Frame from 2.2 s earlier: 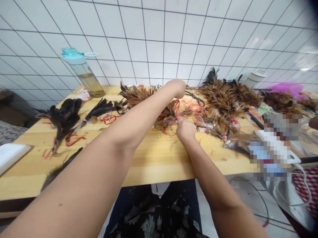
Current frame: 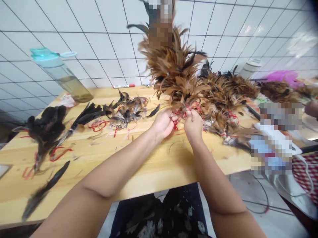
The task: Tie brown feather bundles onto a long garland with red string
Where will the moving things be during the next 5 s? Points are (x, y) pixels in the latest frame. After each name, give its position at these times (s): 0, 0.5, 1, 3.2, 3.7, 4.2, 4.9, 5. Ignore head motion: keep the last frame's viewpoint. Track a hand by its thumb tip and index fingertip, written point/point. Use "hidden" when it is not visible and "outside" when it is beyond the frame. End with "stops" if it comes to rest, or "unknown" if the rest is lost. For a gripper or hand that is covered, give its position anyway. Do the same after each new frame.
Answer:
long brown feather garland: (170, 61) (152, 76) (157, 66) (165, 60) (238, 54) (239, 47) (197, 48) (186, 57)
red binding string: (175, 126) (170, 128) (170, 128) (170, 129) (169, 124) (170, 127) (175, 126) (174, 127)
left hand: (176, 111)/(172, 113) (180, 111)/(179, 113) (177, 111)/(177, 111) (180, 115)/(176, 115) (162, 107)/(161, 110) (147, 102)/(150, 99) (180, 117)/(179, 118) (178, 116)/(178, 118)
right hand: (187, 111)/(185, 118) (180, 116)/(178, 118) (174, 115)/(178, 123) unknown

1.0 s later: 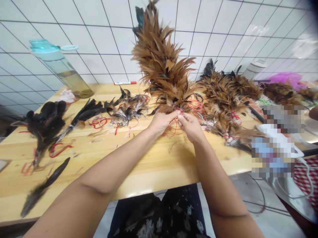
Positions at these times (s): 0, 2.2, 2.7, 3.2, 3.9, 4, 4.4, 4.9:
long brown feather garland: (161, 63) (170, 57) (246, 54) (248, 46) (204, 46) (192, 54) (184, 60) (193, 62)
left hand: (180, 111)/(180, 110) (184, 114)/(179, 114) (165, 106)/(163, 109) (150, 100)/(152, 97) (183, 116)/(182, 117) (181, 116)/(181, 117) (181, 118)/(181, 119) (178, 117)/(180, 113)

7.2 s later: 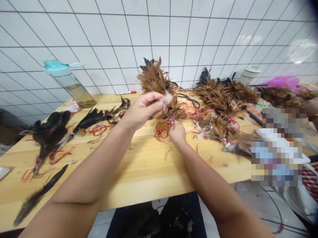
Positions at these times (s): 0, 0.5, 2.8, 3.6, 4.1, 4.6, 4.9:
long brown feather garland: (158, 85) (151, 92) (163, 83) (158, 77) (166, 80) (166, 77) (163, 73)
small brown feather bundle: (167, 100) (168, 124) hidden hidden hidden hidden hidden
left hand: (166, 104)/(165, 102) (165, 123)/(167, 123) unknown
right hand: (172, 123)/(170, 124) (169, 126)/(169, 125) (177, 121)/(174, 123) (170, 123)/(167, 125) (160, 130)/(161, 126) (161, 123)/(163, 125) (163, 122)/(166, 125)

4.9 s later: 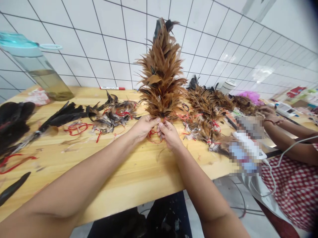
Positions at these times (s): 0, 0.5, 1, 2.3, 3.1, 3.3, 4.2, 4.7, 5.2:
long brown feather garland: (161, 74) (157, 71) (164, 78) (150, 76) (156, 75) (148, 82) (140, 80) (164, 80) (165, 80)
red binding string: (154, 134) (154, 136) (162, 133) (151, 136) (153, 136) (152, 136) (153, 137) (153, 137) (156, 136)
left hand: (165, 121)/(160, 126) (166, 122)/(163, 125) (164, 124)/(164, 124) (161, 117)/(162, 117) (162, 127)/(164, 128) (162, 128)/(163, 126) (168, 120)/(168, 120) (166, 121)/(163, 129) (168, 124)/(165, 127)

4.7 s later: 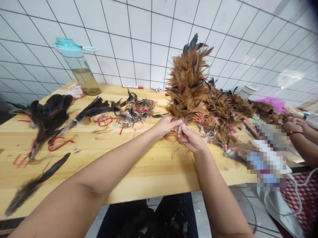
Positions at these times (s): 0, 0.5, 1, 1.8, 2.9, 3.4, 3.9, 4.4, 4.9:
long brown feather garland: (188, 83) (189, 82) (187, 75) (187, 76) (183, 80) (173, 81) (184, 87) (189, 84) (195, 80)
red binding string: (172, 136) (173, 135) (181, 135) (170, 134) (176, 134) (179, 125) (173, 134) (174, 135) (182, 130)
left hand: (186, 122)/(181, 129) (187, 124)/(182, 127) (184, 125)/(185, 127) (182, 118)/(178, 121) (183, 123)/(181, 126) (182, 123)/(181, 127) (187, 120)/(182, 124) (185, 124)/(183, 126) (181, 124)/(181, 128)
right hand: (181, 126)/(180, 132) (183, 127)/(182, 131) (188, 125)/(184, 128) (178, 121)/(176, 128) (180, 124)/(181, 131) (180, 125)/(175, 127) (182, 122)/(178, 129) (182, 124)/(180, 131) (185, 120)/(185, 128)

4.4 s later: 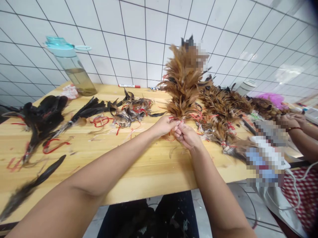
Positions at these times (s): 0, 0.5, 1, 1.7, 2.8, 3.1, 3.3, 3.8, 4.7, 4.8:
long brown feather garland: (185, 81) (191, 76) (188, 83) (189, 64) (190, 67) (169, 67) (157, 72) (173, 93) (214, 113) (219, 112)
red binding string: (171, 134) (180, 129) (183, 122) (188, 121) (183, 121) (180, 126) (179, 130) (174, 138) stops
left hand: (182, 122)/(181, 125) (179, 122)/(179, 127) (183, 130)/(183, 132) (187, 123)/(187, 124) (181, 119)/(180, 119) (181, 118)/(175, 124) (179, 117)/(173, 123) (172, 119)/(170, 120) (182, 126)/(179, 127) (182, 126)/(177, 127)
right hand: (179, 122)/(177, 129) (182, 118)/(183, 127) (181, 124)/(181, 126) (189, 121)/(186, 125) (185, 121)/(180, 121) (183, 121)/(178, 122) (180, 121)/(176, 123) (166, 128)/(167, 130) (181, 128)/(179, 118) (182, 126)/(182, 120)

